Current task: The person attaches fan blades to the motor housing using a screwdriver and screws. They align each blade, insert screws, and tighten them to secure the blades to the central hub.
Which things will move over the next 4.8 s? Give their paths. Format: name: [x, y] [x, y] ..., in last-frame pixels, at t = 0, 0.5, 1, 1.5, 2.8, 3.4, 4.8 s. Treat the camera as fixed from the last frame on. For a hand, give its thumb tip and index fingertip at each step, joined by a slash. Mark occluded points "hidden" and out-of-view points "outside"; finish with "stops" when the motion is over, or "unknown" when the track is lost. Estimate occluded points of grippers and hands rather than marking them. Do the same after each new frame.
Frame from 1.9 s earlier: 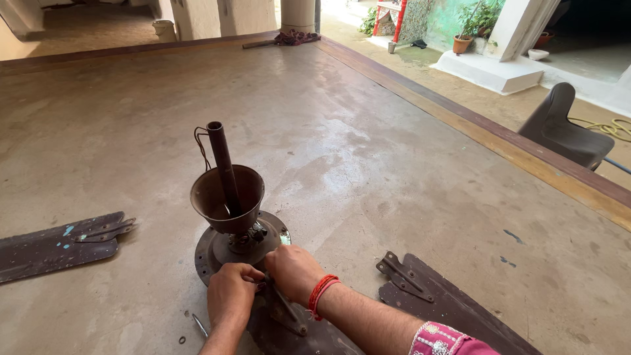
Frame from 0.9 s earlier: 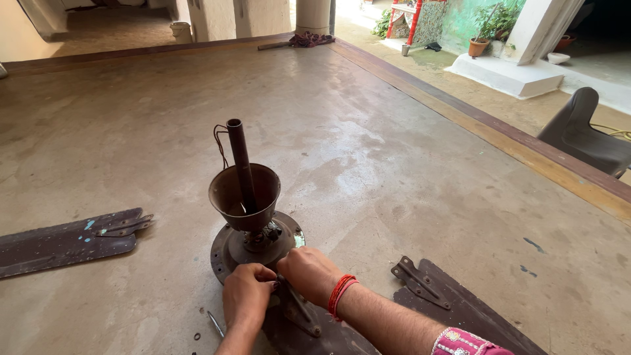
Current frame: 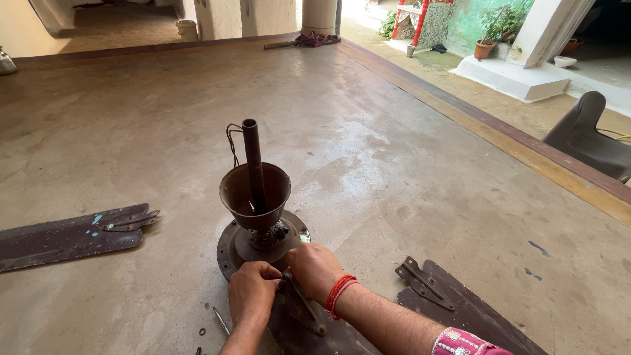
right hand: [295, 270]/[299, 270] [298, 267]/[300, 268] [299, 267]/[299, 276] [295, 267]/[290, 272] [292, 268]/[289, 272] [286, 271]/[288, 277] [295, 263]/[293, 271]

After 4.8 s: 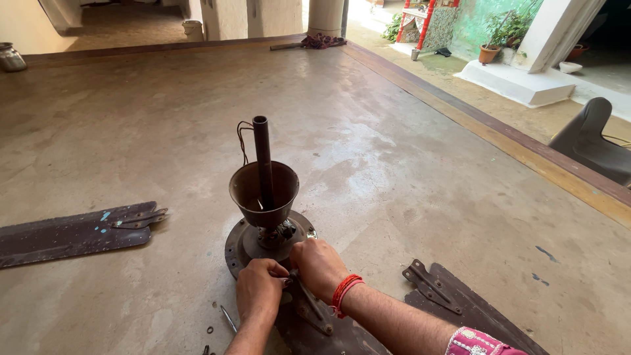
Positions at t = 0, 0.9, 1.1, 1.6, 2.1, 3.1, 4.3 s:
brown fan blade with metal bracket: [328, 335] [328, 333] [327, 333] [328, 325] [323, 312] [320, 311] [328, 341]
left hand: [281, 279]/[284, 278] [283, 277]/[287, 274] [285, 278]/[286, 275] [287, 283]/[282, 279] [294, 302]/[292, 305] [293, 300]/[290, 307] [287, 304]/[287, 300]
right hand: [302, 261]/[301, 269] [302, 263]/[298, 268] [301, 270]/[293, 271] [317, 263]/[305, 264] [307, 262]/[301, 263] [300, 264]/[289, 265] [300, 261]/[300, 263]

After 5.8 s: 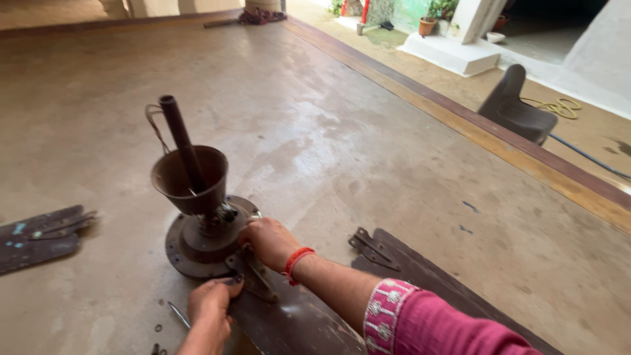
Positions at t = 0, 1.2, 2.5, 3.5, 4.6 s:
brown fan blade with metal bracket: [291, 323] [292, 308] [291, 312] [291, 317] [278, 308]
right hand: [255, 242]/[240, 242] [248, 244]/[240, 246] [248, 248]/[247, 249] [242, 251]/[255, 251] [249, 246]/[250, 246]

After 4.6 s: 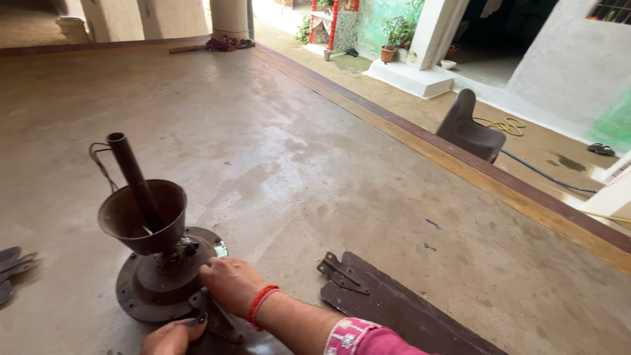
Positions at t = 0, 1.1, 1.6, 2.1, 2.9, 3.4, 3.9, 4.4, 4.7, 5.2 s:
brown fan blade with metal bracket: [246, 343] outside outside outside outside stops
left hand: [201, 319]/[202, 317] [205, 317]/[200, 315] [207, 316]/[202, 316] [207, 318]/[198, 325] [194, 305]/[189, 291] outside outside outside outside outside
right hand: [213, 280]/[215, 279] [211, 280]/[212, 278] [200, 283]/[220, 281] [216, 281]/[213, 277] [210, 282]/[210, 277] [163, 319]/[176, 304] outside outside outside outside

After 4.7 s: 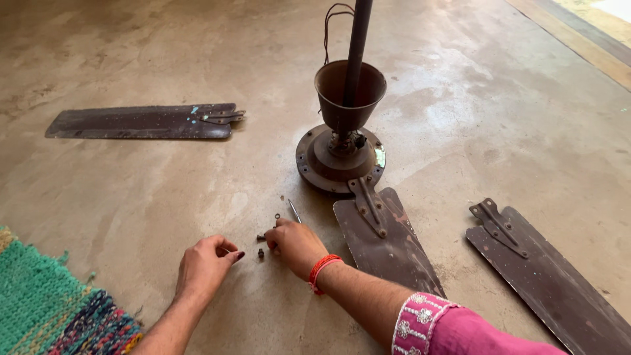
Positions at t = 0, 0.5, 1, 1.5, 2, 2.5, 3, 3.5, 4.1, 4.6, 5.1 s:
small dark screw: hidden [288, 202] hidden hidden hidden hidden hidden hidden [365, 159] [375, 152] [376, 152]
small metal washer: hidden [290, 232] [290, 232] [290, 232] [290, 232] [292, 228] [294, 225] [295, 221] [363, 156] [376, 151] [378, 152]
left hand: [240, 256]/[232, 253] [253, 243]/[250, 243] [277, 243]/[275, 233] [280, 230]/[278, 227] [283, 232]/[279, 221] [293, 227]/[286, 222] [300, 228]/[286, 217] [297, 225]/[291, 225] [355, 156]/[356, 153] [367, 150]/[373, 144] [372, 154]/[379, 143]
right hand: [279, 247]/[276, 249] [296, 217]/[293, 216] [309, 225]/[309, 229] [314, 223]/[310, 224] [318, 213]/[316, 216] [319, 212]/[316, 215] [330, 211]/[327, 213] [335, 202]/[331, 204] [368, 161]/[368, 151] [380, 154]/[378, 146] [382, 153]/[382, 148]

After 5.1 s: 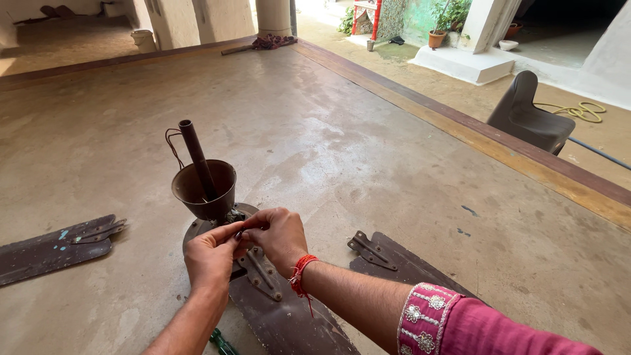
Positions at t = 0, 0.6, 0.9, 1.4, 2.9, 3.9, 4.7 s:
brown fan blade with metal bracket: [294, 323] [294, 323] [294, 323] [294, 323] [287, 309] [292, 301] [298, 291]
small dark screw: [242, 232] [243, 233] [246, 237] [245, 259] hidden hidden hidden
small metal washer: [238, 235] [239, 234] [244, 237] [242, 260] hidden hidden hidden
left hand: [237, 235]/[242, 223] [238, 236]/[234, 220] [242, 236]/[246, 233] [242, 261]/[243, 263] [248, 293]/[248, 306] [251, 298]/[217, 288] [269, 287]/[251, 291]
right hand: [245, 233]/[245, 227] [247, 234]/[249, 229] [248, 240]/[248, 235] [248, 264]/[249, 260] [244, 256]/[243, 261] [244, 254]/[242, 255] [255, 248]/[251, 249]

